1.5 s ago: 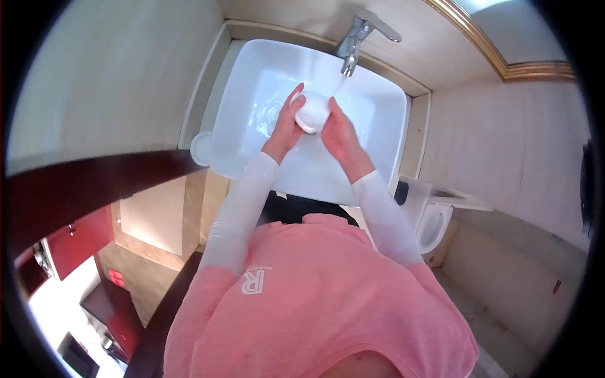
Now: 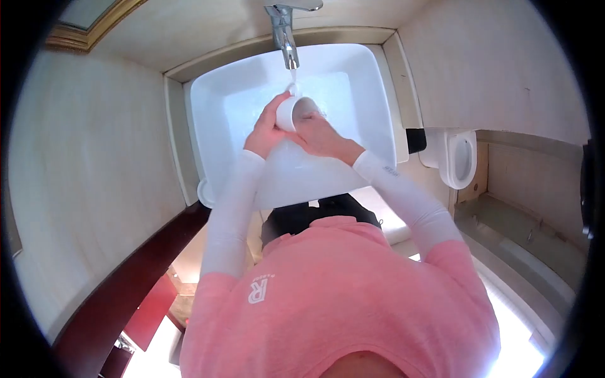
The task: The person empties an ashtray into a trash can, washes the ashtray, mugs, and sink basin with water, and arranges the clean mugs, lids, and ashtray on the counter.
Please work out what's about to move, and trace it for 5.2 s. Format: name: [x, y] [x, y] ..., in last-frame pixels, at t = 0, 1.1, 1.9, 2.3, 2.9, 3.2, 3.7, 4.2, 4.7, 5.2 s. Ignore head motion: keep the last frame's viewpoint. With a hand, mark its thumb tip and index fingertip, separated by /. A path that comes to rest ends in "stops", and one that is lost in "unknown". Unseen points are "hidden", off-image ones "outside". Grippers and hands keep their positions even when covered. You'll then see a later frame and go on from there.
white ceramic mug: [297, 113] [193, 143] [205, 187] [205, 194] [201, 212] [213, 194] [211, 207] [209, 203] [197, 204] [197, 199]
left hand: [297, 114]/[294, 97] [166, 141]/[180, 131] [181, 184]/[192, 169] [183, 192]/[191, 176] [180, 205]/[188, 190] [191, 194]/[199, 179] [192, 208]/[198, 191] [188, 202]/[194, 186] [178, 200]/[185, 186] [179, 195]/[187, 183]
right hand: [294, 137]/[292, 123] [257, 166]/[242, 160] [288, 155]/[273, 149] [302, 160]/[280, 164] [241, 183]/[225, 179] [272, 125]/[256, 116] [331, 156]/[309, 159] [319, 160]/[304, 163] [292, 129]/[277, 119] [238, 136]/[223, 129]

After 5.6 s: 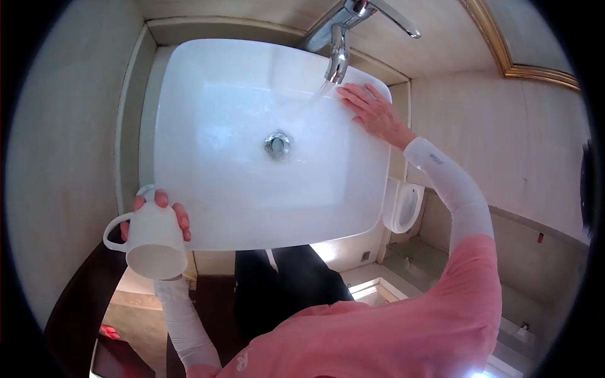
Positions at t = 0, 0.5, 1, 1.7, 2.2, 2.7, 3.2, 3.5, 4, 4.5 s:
white ceramic mug: [155, 241] [163, 246] [164, 243] [133, 314] [167, 314] [173, 334] [185, 341] [180, 362] [185, 359] [213, 337]
left hand: [121, 222]/[142, 202] [130, 231]/[149, 212] [132, 230]/[152, 213] [114, 315]/[108, 291] [139, 312]/[143, 292] [148, 333]/[148, 316] [156, 338]/[158, 321] [147, 358]/[149, 343] [153, 354]/[158, 339] [175, 329]/[188, 314]
right hand: [354, 117]/[340, 97] [351, 203]/[342, 188] [350, 215]/[344, 203] [207, 255]/[202, 227] [254, 260]/[247, 229] [184, 272]/[185, 241] [184, 287]/[178, 254] [128, 195]/[146, 151] [137, 136]/[167, 96] [186, 229]/[193, 179]

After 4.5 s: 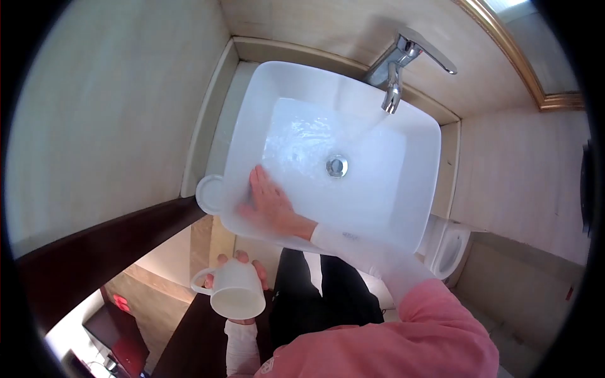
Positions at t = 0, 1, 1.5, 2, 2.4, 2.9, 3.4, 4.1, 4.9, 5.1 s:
white ceramic mug: [236, 289] [246, 307] [282, 294] [297, 295] [277, 297] [264, 269] [299, 174] [243, 223] [230, 236] [230, 235]
left hand: [205, 273]/[224, 261] [221, 296]/[233, 285] [257, 286]/[271, 274] [273, 290]/[286, 278] [254, 290]/[265, 278] [232, 268]/[245, 249] [303, 181]/[293, 165] [246, 232]/[229, 212] [221, 247]/[215, 220] [218, 244]/[214, 218]
right hand: [243, 204]/[258, 168] [285, 192]/[277, 168] [348, 125]/[329, 113] [349, 128]/[331, 117] [372, 137]/[357, 122] [367, 142]/[360, 118] [405, 152]/[405, 124] [288, 108]/[284, 82] [349, 148]/[365, 132] [278, 123]/[289, 100]

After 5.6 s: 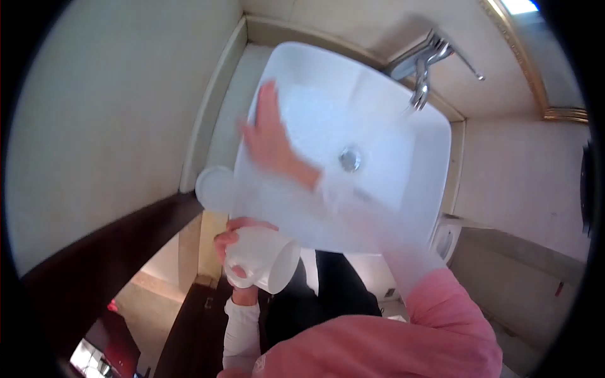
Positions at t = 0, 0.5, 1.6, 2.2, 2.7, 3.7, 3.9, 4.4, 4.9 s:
white ceramic mug: [262, 259] [253, 296] [241, 336] [261, 321] [282, 314] [288, 291] [292, 286] [287, 291] [320, 276]
left hand: [241, 271]/[234, 233] [221, 319]/[216, 282] [222, 365]/[208, 326] [228, 353]/[221, 310] [248, 348]/[246, 310] [261, 307]/[256, 282] [261, 305]/[258, 269] [265, 309]/[257, 282] [302, 293]/[294, 265]
right hand: [244, 125]/[267, 89] [255, 233]/[256, 192] [246, 231]/[253, 210] [276, 251]/[281, 221] [285, 253]/[292, 216] [370, 179]/[368, 152] [345, 179]/[344, 153] [362, 206]/[349, 184] [406, 121]/[389, 106]

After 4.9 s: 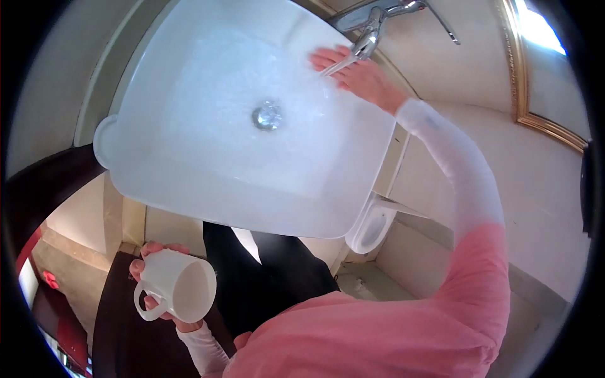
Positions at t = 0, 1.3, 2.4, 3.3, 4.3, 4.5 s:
white ceramic mug: [179, 284] [185, 296] [199, 275] [175, 279] [175, 280] [160, 290]
left hand: [153, 306]/[144, 265] [166, 313]/[156, 279] [178, 293]/[170, 256] [154, 298]/[148, 262] [149, 295]/[144, 257] [135, 303]/[130, 269]
right hand: [338, 83]/[316, 60] [371, 140]/[358, 122] [371, 89]/[378, 92] [362, 102]/[377, 87] [360, 94]/[371, 73] [377, 116]/[378, 97]

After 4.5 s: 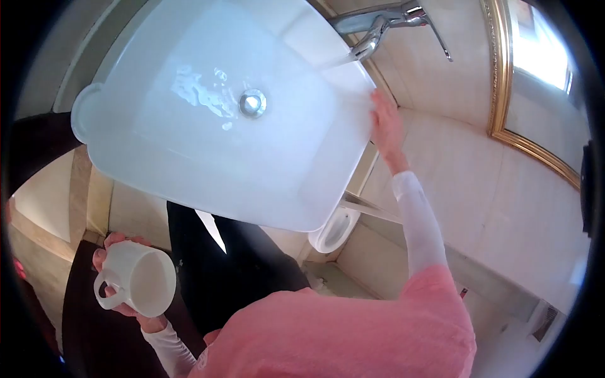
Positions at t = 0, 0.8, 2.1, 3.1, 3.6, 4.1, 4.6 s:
white ceramic mug: [139, 277] [140, 283] [115, 364] hidden hidden hidden hidden
left hand: [109, 294]/[103, 251] [101, 304]/[97, 251] unknown
right hand: [369, 111]/[372, 93] [331, 194]/[329, 174] [101, 204]/[117, 151] [300, 83]/[296, 50] [157, 223]/[155, 177] outside unknown

